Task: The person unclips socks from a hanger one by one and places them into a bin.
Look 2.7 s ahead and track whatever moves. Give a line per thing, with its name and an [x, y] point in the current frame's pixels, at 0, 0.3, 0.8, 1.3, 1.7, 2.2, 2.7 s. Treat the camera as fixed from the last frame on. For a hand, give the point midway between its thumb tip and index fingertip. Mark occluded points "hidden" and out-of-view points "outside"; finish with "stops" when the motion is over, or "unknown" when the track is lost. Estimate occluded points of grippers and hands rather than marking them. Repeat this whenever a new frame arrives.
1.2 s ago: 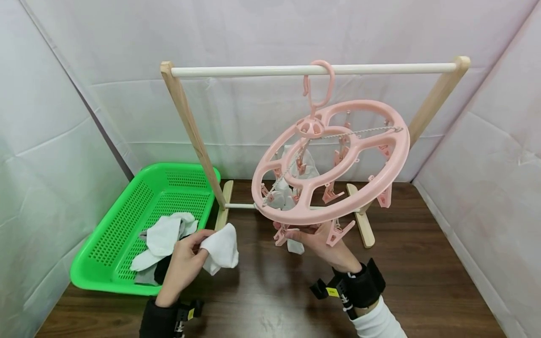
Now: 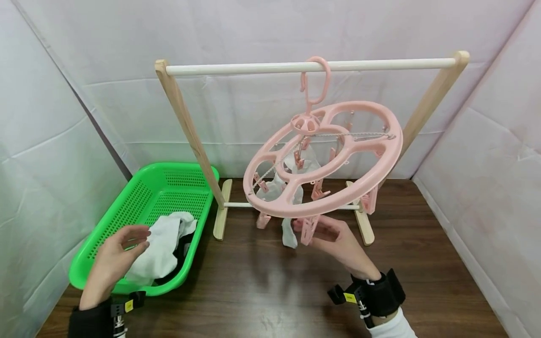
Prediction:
left hand: [157, 232] [170, 231] [186, 231] [203, 234] [211, 240] [211, 243] [213, 249]
right hand: [305, 231] [310, 237] [335, 230] [361, 216] [373, 194] [387, 164] [397, 143]

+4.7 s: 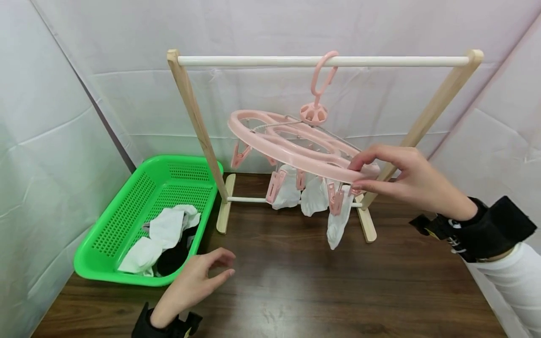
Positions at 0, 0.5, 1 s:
pink round clip hanger: [303, 146] [300, 144] [289, 139]
left hand: [241, 262] [275, 276] [287, 280]
right hand: [355, 182] [334, 183] [298, 177]

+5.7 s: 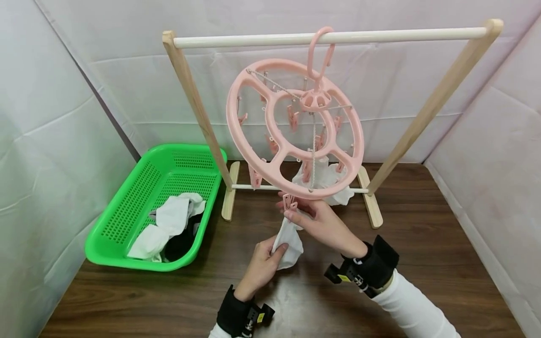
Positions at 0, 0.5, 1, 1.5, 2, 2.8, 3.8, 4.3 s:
white sock: [288, 242] [287, 239] [286, 238] [282, 239] [232, 216] [165, 207] [188, 231] [188, 231]
left hand: [291, 241] [287, 239] [285, 241] [279, 242] [234, 221] [167, 204] [232, 181] [247, 157]
right hand: [285, 204] [289, 200] [292, 199] [304, 194] [303, 196] stops

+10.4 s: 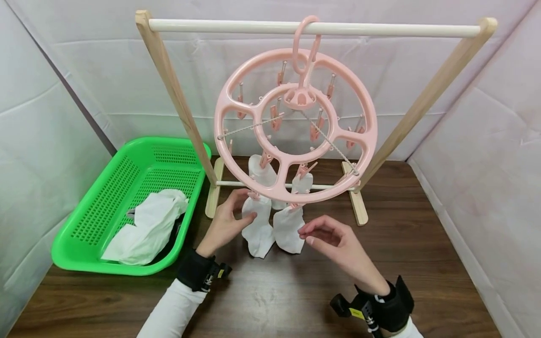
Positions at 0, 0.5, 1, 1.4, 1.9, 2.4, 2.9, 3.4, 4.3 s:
pink round clip hanger: [296, 125] [296, 125] [296, 125] [287, 126] [286, 129] stops
white sock: [258, 225] [260, 228] [265, 247] [268, 257] [269, 260] [266, 261] [261, 261] [251, 247] [198, 219]
left hand: [258, 202] [262, 212] [267, 235] [272, 247] [273, 250] [270, 249] [265, 246] [254, 235] [200, 209]
right hand: [307, 232] [291, 239] [285, 225] [280, 208] [279, 200] [275, 205] [286, 193] [283, 198] [279, 224]

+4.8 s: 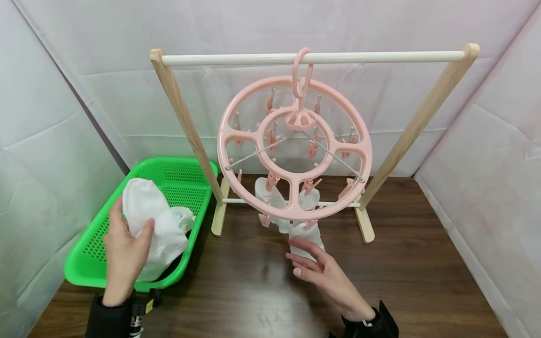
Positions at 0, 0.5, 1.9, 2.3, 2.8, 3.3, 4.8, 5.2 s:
white sock: hidden [129, 213] [148, 249] stops
white sock: [305, 242] [305, 242] [305, 242] [305, 242] [305, 242] [291, 264] [287, 270] [286, 272]

